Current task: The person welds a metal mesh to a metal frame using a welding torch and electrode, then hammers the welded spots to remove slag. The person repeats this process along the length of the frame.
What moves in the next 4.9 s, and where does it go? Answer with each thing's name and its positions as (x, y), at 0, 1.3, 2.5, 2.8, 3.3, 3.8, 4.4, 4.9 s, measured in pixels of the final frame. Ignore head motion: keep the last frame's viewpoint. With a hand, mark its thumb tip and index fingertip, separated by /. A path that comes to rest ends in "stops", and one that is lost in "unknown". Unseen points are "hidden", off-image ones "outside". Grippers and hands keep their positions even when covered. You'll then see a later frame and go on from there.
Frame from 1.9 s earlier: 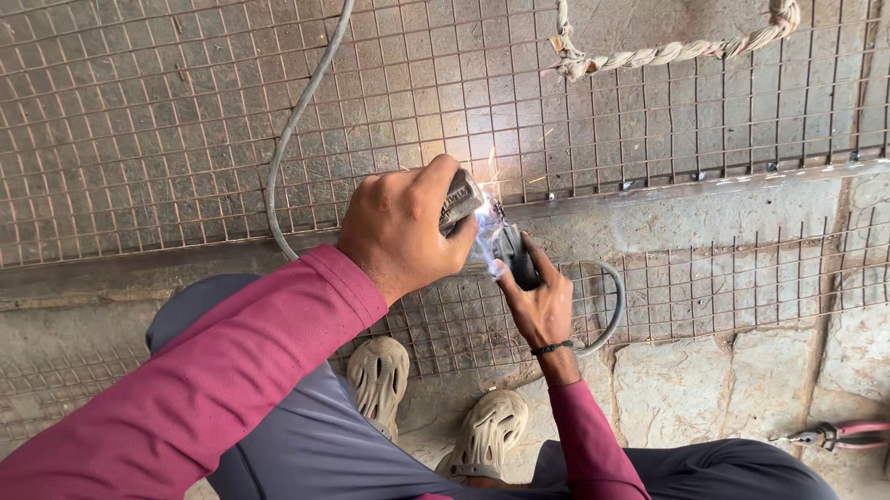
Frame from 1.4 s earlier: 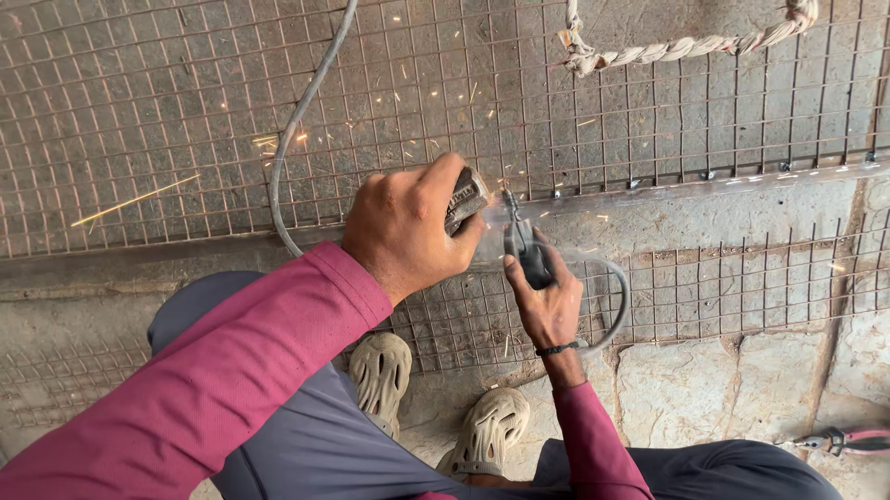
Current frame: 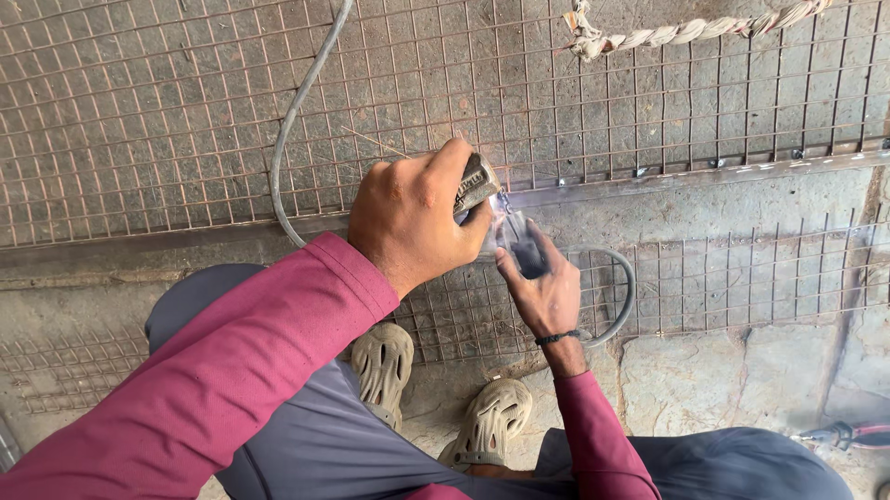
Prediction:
hammer with steel head: (476, 185) (484, 182) (489, 178) (490, 177) (490, 167) (467, 161) (507, 278) (554, 330)
black electrode holder with cable: (521, 243) (521, 240) (522, 238) (522, 240) (571, 241) (635, 266) (687, 251) (676, 233)
left hand: (489, 198)/(465, 171) (493, 197)/(471, 171) (498, 194)/(473, 169) (497, 196)/(471, 167) (496, 182)/(475, 156) (501, 169)/(480, 142) (505, 266)/(489, 264) (604, 363)/(598, 341)
right hand: (496, 254)/(528, 220) (498, 254)/(534, 216) (493, 252)/(532, 213) (494, 259)/(530, 218) (558, 254)/(573, 231) (649, 233)/(634, 235) (662, 237)/(669, 246) (654, 227)/(666, 238)

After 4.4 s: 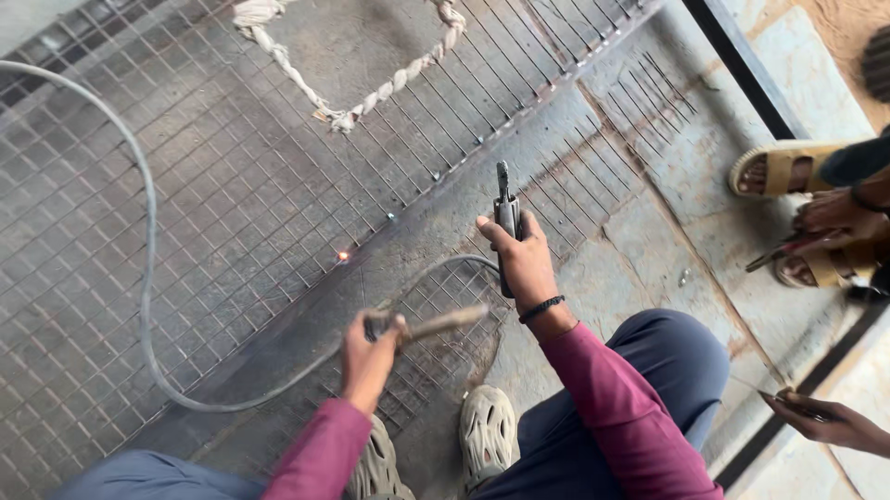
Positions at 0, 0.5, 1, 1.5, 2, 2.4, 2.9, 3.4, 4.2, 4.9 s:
hammer with steel head: (420, 326) (468, 344) (439, 362) (439, 362) (439, 362) (439, 362) (439, 362) (447, 369) (199, 450) (184, 382)
black electrode holder with cable: (506, 225) (491, 217) (478, 246) (462, 274) (461, 285) (459, 281) (506, 247) (508, 239) (459, 233) (448, 236)
long welding electrode rod: hidden hidden (802, 310) (181, 192) (190, 198) (235, 246) (311, 184) (387, 121) (362, 139) (326, 160)
left hand: (400, 320)/(389, 327) (503, 346)/(492, 331) (687, 305)/(700, 302) (343, 222)/(337, 219) (370, 225)/(363, 228) (385, 236)/(380, 241) (400, 304)/(365, 295) (414, 366)/(383, 367) (222, 438)/(177, 446) (230, 360)/(186, 360)
right hand: (480, 227)/(496, 228) (468, 224)/(492, 224) (456, 260)/(474, 253) (448, 285)/(448, 276) (444, 279)/(449, 293) (446, 276)/(443, 283) (491, 254)/(499, 231) (495, 237)/(503, 222) (449, 233)/(445, 211) (435, 253)/(439, 224)

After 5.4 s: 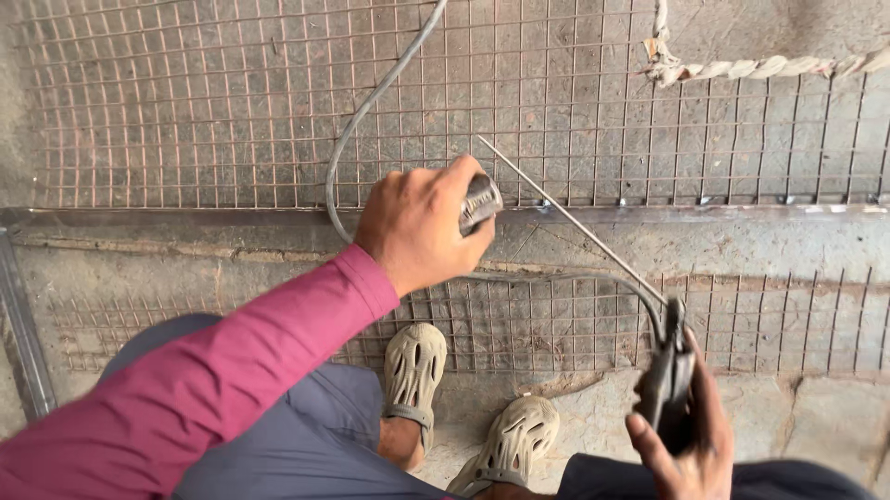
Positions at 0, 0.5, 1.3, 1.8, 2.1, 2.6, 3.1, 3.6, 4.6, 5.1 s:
hammer with steel head: (478, 203) (437, 210) (427, 196) (429, 196) (430, 192) (416, 179) (391, 182) (386, 177) (399, 174) (388, 175)
black electrode holder with cable: (669, 382) (660, 433) (735, 414) (715, 400) (720, 386) (832, 239) (843, 280) (819, 275) (817, 293) (821, 280)
long welding electrode rod: (574, 222) (560, 280) (630, 236) (585, 264) (583, 257) (682, 167) (647, 210) (624, 208) (612, 210) (625, 207)
left hand: (487, 213)/(470, 194) (449, 216)/(434, 195) (437, 207)/(423, 184) (440, 208)/(427, 182) (440, 203)/(427, 180) (437, 193)/(416, 172) (423, 193)/(400, 175) (422, 192)/(396, 172) (427, 192)/(405, 171) (419, 185)/(396, 167)
right hand: (629, 416)/(690, 342) (625, 460)/(687, 384) (702, 447)/(755, 381) (691, 436)/(737, 361) (695, 430)/(744, 350) (793, 302)/(820, 232) (812, 269)/(814, 255) (817, 335)/(838, 252) (797, 263)/(757, 291) (827, 274)/(775, 278)

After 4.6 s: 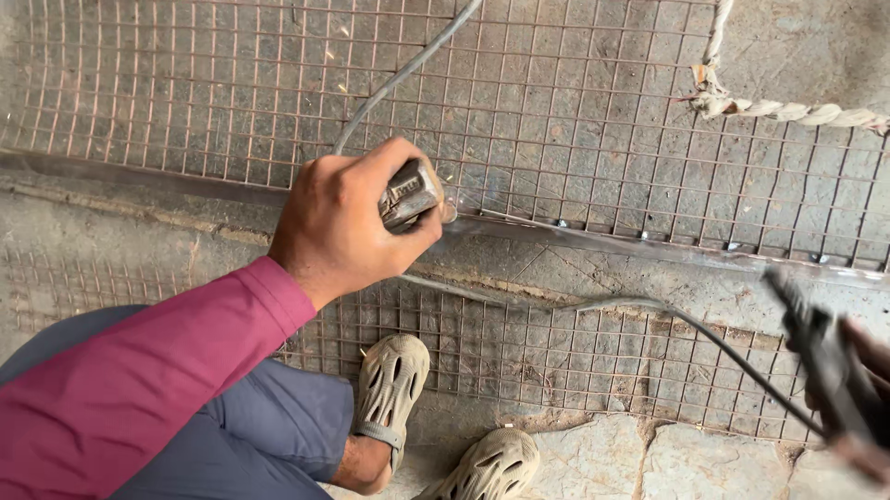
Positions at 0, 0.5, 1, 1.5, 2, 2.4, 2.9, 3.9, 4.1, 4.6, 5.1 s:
black electrode holder with cable: (834, 368) (841, 355) (831, 353) (808, 394) (852, 355) (822, 359) (819, 354) (830, 354) (829, 354) (860, 363) (827, 354)
long welding electrode rod: (629, 243) (643, 242) (632, 242) (609, 275) (655, 227) (631, 244) (631, 243) (640, 242) (639, 241) (652, 231) (639, 244)
right hand: (818, 332)/(768, 354) (850, 351)/(791, 344) (827, 397)/(823, 316) (804, 416)/(808, 355) (840, 398)/(812, 345) (828, 413)/(836, 327) (827, 414)/(839, 323) (825, 380)/(794, 355) (828, 325)/(773, 354) (848, 346)/(832, 368) (845, 349)/(792, 358)

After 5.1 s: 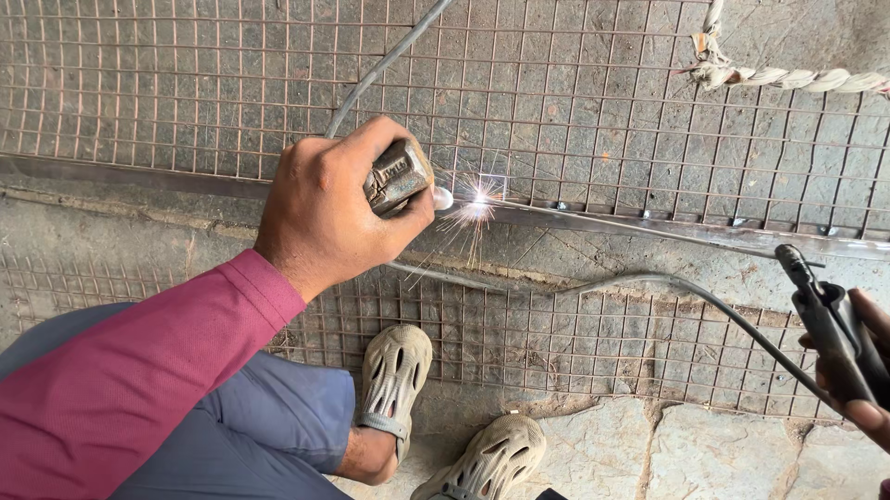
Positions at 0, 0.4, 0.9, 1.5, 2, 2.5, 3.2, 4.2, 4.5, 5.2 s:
right hand: (854, 332)/(799, 343) (834, 324)/(807, 320) (840, 375)/(821, 328) (839, 388)/(857, 305) (836, 388)/(832, 314) (839, 385)/(847, 308) (844, 390)/(835, 312) (842, 381)/(842, 309) (836, 380)/(816, 319) (846, 375)/(808, 327)

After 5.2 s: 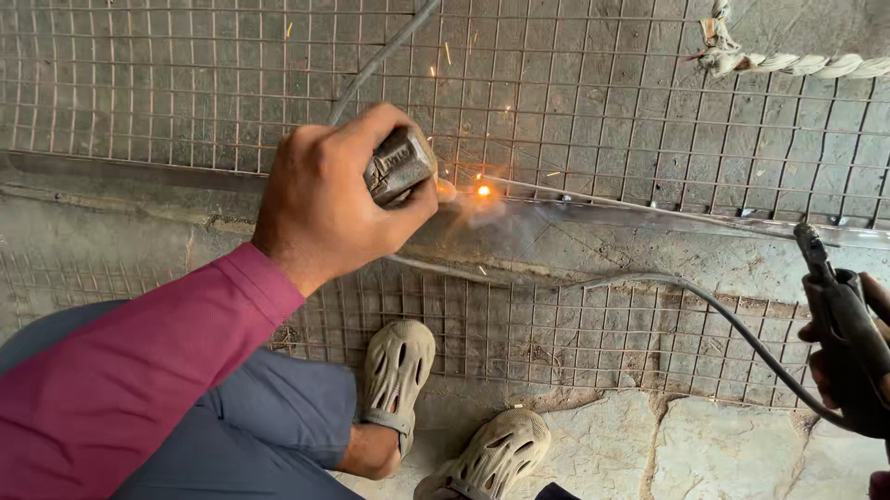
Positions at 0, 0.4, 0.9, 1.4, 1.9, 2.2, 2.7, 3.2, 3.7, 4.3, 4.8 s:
hammer with steel head: (402, 167) (400, 167) (411, 165) (425, 150) (492, 226) (452, 255) (469, 249) (459, 255) (460, 247) (274, 375) (239, 454)
black electrode holder with cable: (845, 325) (845, 323) outside (814, 365) (888, 352) (857, 364) (864, 360) (859, 370) (855, 356) (822, 355) (639, 250)
long welding electrode rod: (647, 208) (647, 207) (856, 108) (674, 91) (853, 35) (832, 94) (816, 94) (781, 97) (761, 85) (690, 62) outside
left hand: (434, 176)/(412, 146) (441, 183)/(406, 154) (437, 173)/(410, 156) (447, 198)/(426, 169) (476, 270)/(470, 255) (454, 286)/(436, 282) (469, 277)/(456, 278) (465, 287)/(452, 290) (463, 287)/(458, 294) (284, 441)/(312, 373) (281, 475)/(278, 413)
right hand: (848, 364)/(810, 316) (850, 365)/(818, 321) outside (774, 413)/(853, 323) (827, 423)/outside (786, 405)/outside (794, 408)/outside (805, 434)/outside (795, 412)/outside (755, 404)/(852, 291) (523, 326)/(683, 209)

